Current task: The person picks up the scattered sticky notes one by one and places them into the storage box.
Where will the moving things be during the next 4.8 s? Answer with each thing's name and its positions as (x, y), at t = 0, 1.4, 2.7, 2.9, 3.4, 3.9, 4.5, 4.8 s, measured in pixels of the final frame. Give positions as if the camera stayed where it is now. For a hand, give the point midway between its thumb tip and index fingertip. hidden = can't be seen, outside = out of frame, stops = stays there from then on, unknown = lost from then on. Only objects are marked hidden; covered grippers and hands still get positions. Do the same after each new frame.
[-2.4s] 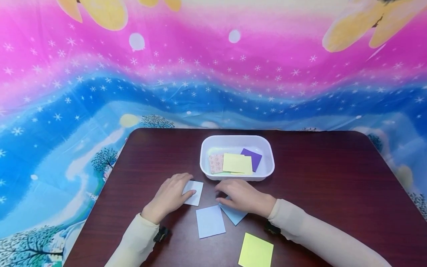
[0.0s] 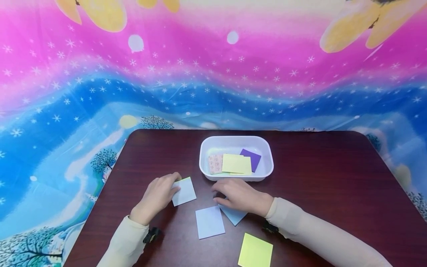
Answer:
pale blue sticky note pad with green edge: (183, 191) (179, 186) (180, 177) (180, 177) (183, 174) (186, 170) (192, 165) (194, 163)
left hand: (182, 186) (178, 185) (179, 175) (180, 175) (183, 173) (185, 168) (192, 163) (193, 160)
right hand: (214, 198) (209, 196) (210, 192) (211, 192) (214, 189) (218, 185) (220, 181) (222, 179)

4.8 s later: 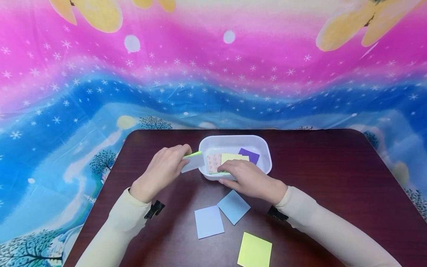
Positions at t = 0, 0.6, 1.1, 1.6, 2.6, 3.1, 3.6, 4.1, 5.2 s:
pale blue sticky note pad with green edge: (192, 162) (199, 160) (206, 158) (211, 157) (216, 163) (218, 165) stops
left hand: (191, 160) (198, 159) (205, 154) (210, 153) (218, 158) (219, 159) (220, 159) (220, 161) (223, 156)
right hand: (221, 178) (225, 175) (228, 172) (230, 171) stops

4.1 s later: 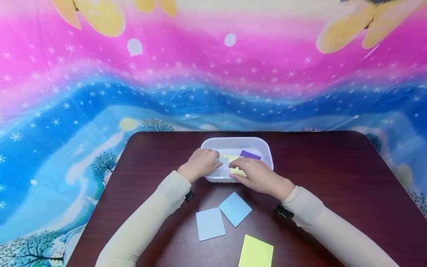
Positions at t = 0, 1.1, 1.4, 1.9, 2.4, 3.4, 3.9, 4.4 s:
left hand: (221, 163) (224, 157) (225, 158) (225, 160) (224, 163) (229, 173) (231, 179) (235, 186)
right hand: (232, 172) (233, 171) (234, 171) (235, 173) (237, 174) (242, 182) (244, 187) (247, 193)

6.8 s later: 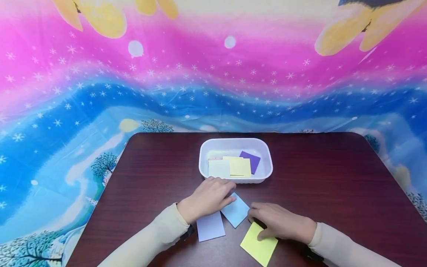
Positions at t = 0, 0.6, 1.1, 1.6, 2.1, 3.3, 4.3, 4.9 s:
bright yellow sticky note pad: (259, 244) (259, 243) (258, 238) (258, 232) (259, 221) (265, 204) (265, 192) (263, 186)
left hand: (237, 195) (236, 194) (237, 195) (238, 196) (239, 194) (242, 187) (241, 181) (239, 177)
right hand: (259, 234) (258, 232) (258, 230) (255, 222) (256, 213) (263, 195) (264, 183) (262, 177)

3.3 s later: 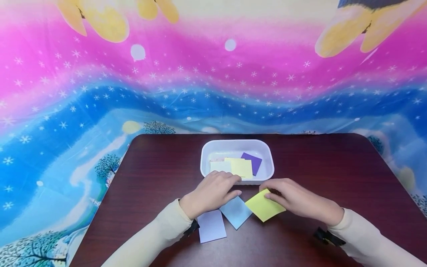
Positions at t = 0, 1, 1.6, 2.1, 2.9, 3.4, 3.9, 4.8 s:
bright yellow sticky note pad: (266, 205) (266, 193) (264, 187) (262, 181) (257, 173) (253, 169) (248, 166) (244, 164)
left hand: (243, 188) (242, 182) (240, 178) (236, 175) (234, 170) (232, 168) (228, 166) (227, 165)
right hand: (264, 196) (265, 185) (263, 178) (261, 173) (257, 166) (253, 161) (250, 157) (247, 155)

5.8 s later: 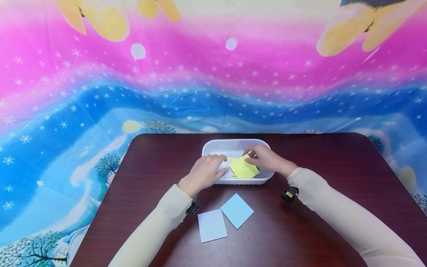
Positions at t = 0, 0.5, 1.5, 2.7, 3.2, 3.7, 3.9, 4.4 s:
left hand: (230, 165) (229, 165) (228, 164) (230, 169) (230, 172) (232, 176) (233, 178) (234, 184)
right hand: (247, 159) (247, 159) (245, 156) (242, 166) (242, 171) (242, 178) (242, 180) (241, 189)

